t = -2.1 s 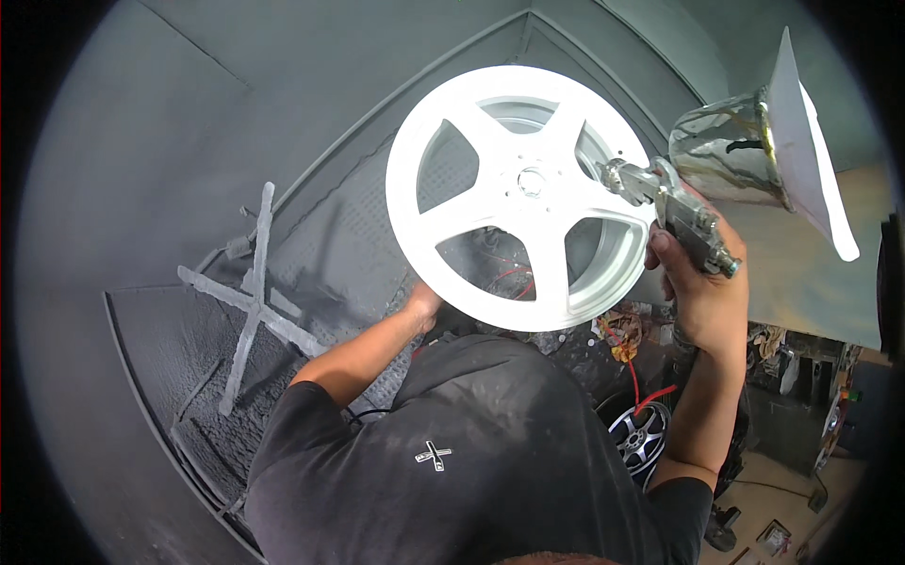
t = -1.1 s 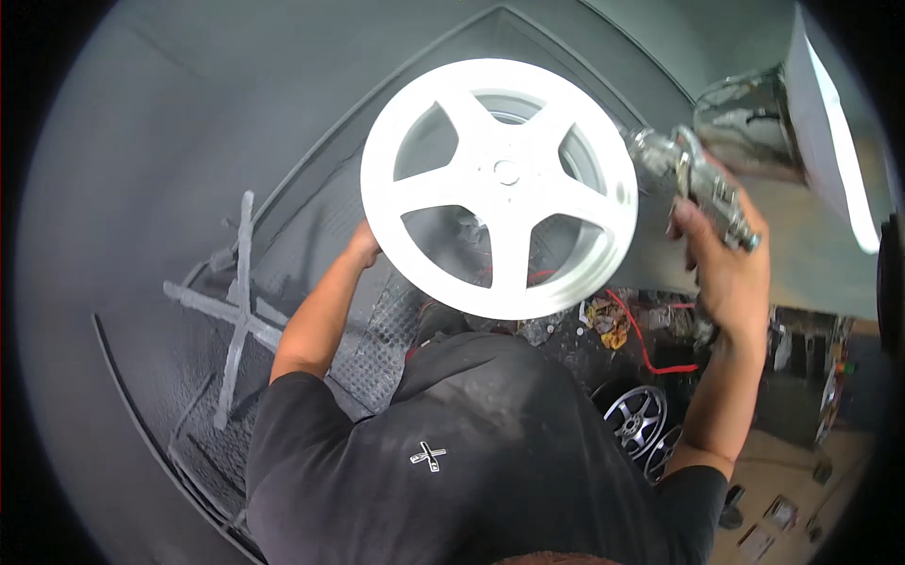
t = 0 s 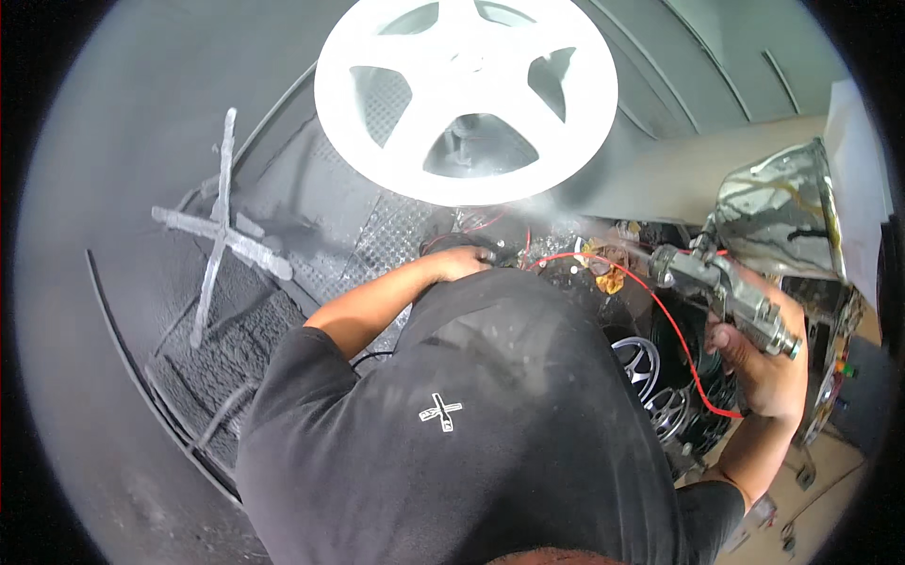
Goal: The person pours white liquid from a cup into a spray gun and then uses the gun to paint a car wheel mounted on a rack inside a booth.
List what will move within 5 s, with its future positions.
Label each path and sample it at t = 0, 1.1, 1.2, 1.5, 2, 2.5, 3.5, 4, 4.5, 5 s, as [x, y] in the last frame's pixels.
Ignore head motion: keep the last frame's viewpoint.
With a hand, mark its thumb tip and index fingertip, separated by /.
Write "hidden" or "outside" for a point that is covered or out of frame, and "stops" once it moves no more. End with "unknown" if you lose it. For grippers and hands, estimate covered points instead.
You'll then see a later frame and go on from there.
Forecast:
metal spray gun with paper-covered cup: [741, 271] outside outside [801, 236] [783, 338] [794, 328] [792, 322] [785, 323] [743, 343] [742, 347]
left hand: [493, 276]/[492, 266] [430, 211]/[437, 194] [430, 212]/[437, 195] [417, 201]/[426, 192] [356, 68]/[372, 79] [412, 189]/[442, 203] [370, 90]/[382, 97] [363, 57]/[374, 63] [454, 193]/[459, 199] [524, 284]/[520, 284]
right hand: [708, 339]/[720, 271] [655, 24]/[650, 5] [681, 34]/[677, 15] [760, 284]/[762, 232] [746, 365]/[764, 328] [760, 354]/[778, 315] [762, 338]/[780, 302] [760, 327]/[766, 308] [724, 355]/[721, 337] [721, 370]/[717, 333]

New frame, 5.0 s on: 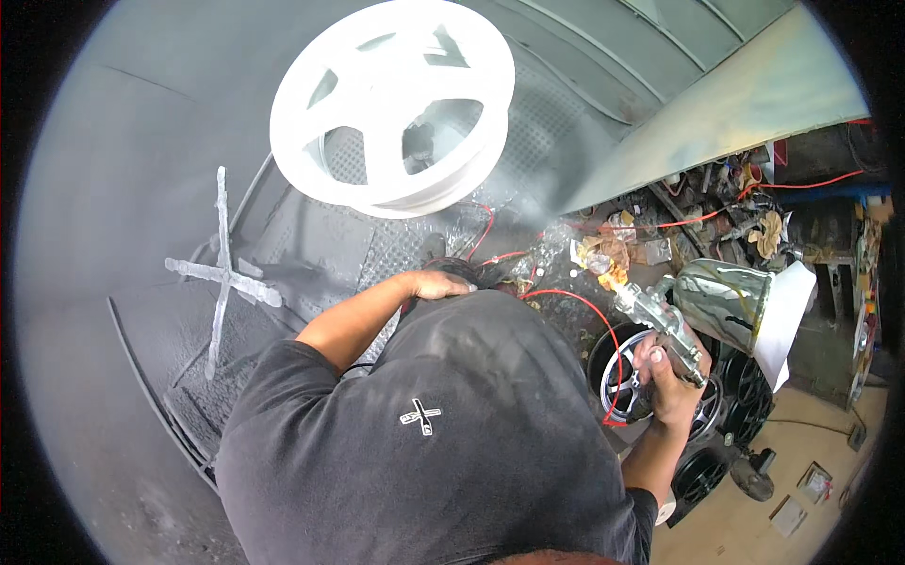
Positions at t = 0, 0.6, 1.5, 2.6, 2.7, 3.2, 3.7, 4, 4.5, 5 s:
white five-spoke car wheel: [390, 102] [403, 102] [408, 104] [407, 104] [407, 104] stops
metal spray gun with paper-covered cup: [690, 319] [665, 286] [583, 219] [602, 104] [584, 128] [590, 121] [566, 148] [584, 150] [642, 98] [564, 11]
left hand: [469, 292]/[473, 293] [423, 231]/[422, 217] [353, 201]/[359, 197] [359, 206]/[370, 204] [368, 202]/[381, 203] [405, 248]/[414, 243] [348, 188]/[362, 191] [389, 218]/[399, 217] [355, 193]/[366, 194] [406, 247]/[417, 236]
right hand: [656, 351]/[658, 308] [633, 344]/[647, 288] [525, 342]/[564, 223] [531, 192]/[589, 123] [517, 230]/[573, 145] [517, 214]/[580, 137] [478, 263]/[556, 164] [502, 271]/[579, 167] [565, 199]/[645, 119] [488, 101]/[587, 35]

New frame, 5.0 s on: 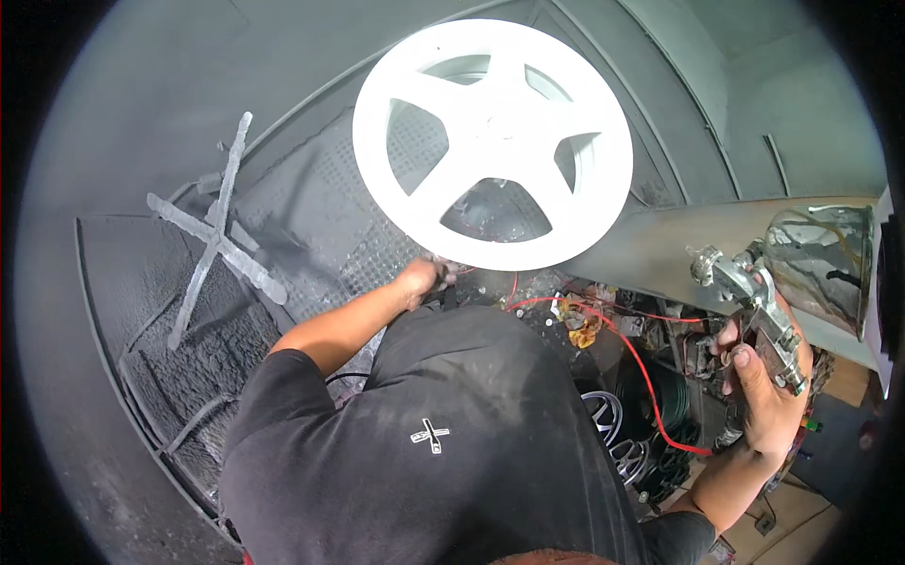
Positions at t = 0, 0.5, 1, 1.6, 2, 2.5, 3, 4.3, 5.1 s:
metal spray gun with paper-covered cup: [772, 294] [747, 236] [751, 254] [759, 304] [750, 348] [729, 381] [725, 396] [706, 411] [715, 372]
left hand: [444, 276]/[454, 267] [445, 277]/[458, 263] [422, 255]/[432, 248] [414, 228]/[424, 231] [436, 276]/[446, 270] [403, 214]/[414, 217] [448, 276]/[451, 269] [450, 274]/[456, 264] [435, 275]/[443, 260]
right hand: [744, 342]/[756, 278] [713, 292]/[724, 220] [719, 315]/[730, 237] [735, 354]/[735, 278] [724, 403]/[735, 338] [691, 428]/[708, 380] [689, 431]/[704, 389] [667, 456]/[681, 405] [678, 414]/[693, 371]

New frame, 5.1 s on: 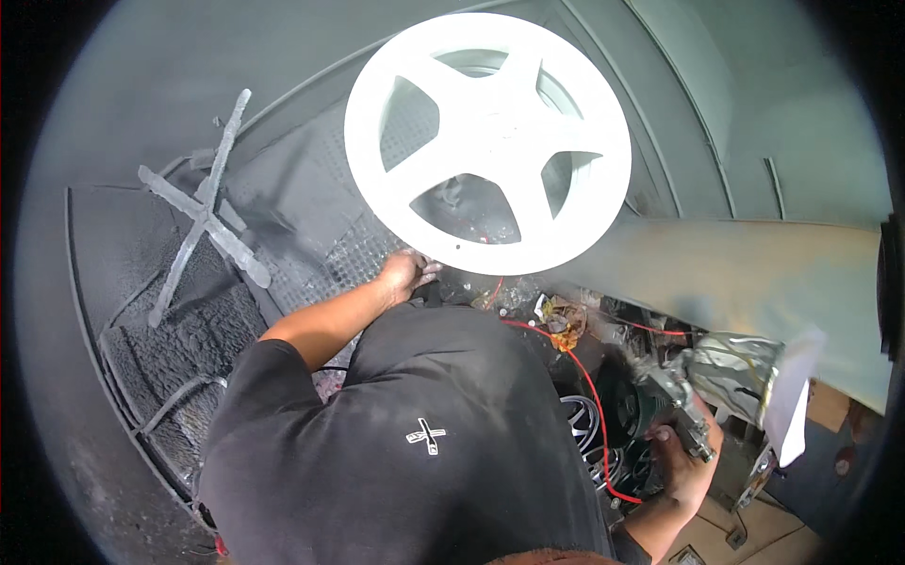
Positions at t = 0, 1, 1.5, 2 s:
metal spray gun with paper-covered cup: [700, 390] [682, 351] [573, 325] [523, 339]
left hand: [424, 267]/[434, 253] [429, 293]/[429, 290] [466, 371]/[466, 356] [467, 432]/[458, 431]
right hand: [661, 428]/[677, 386] [638, 362]/[660, 335] [552, 350]/[556, 326] [522, 374]/[515, 350]

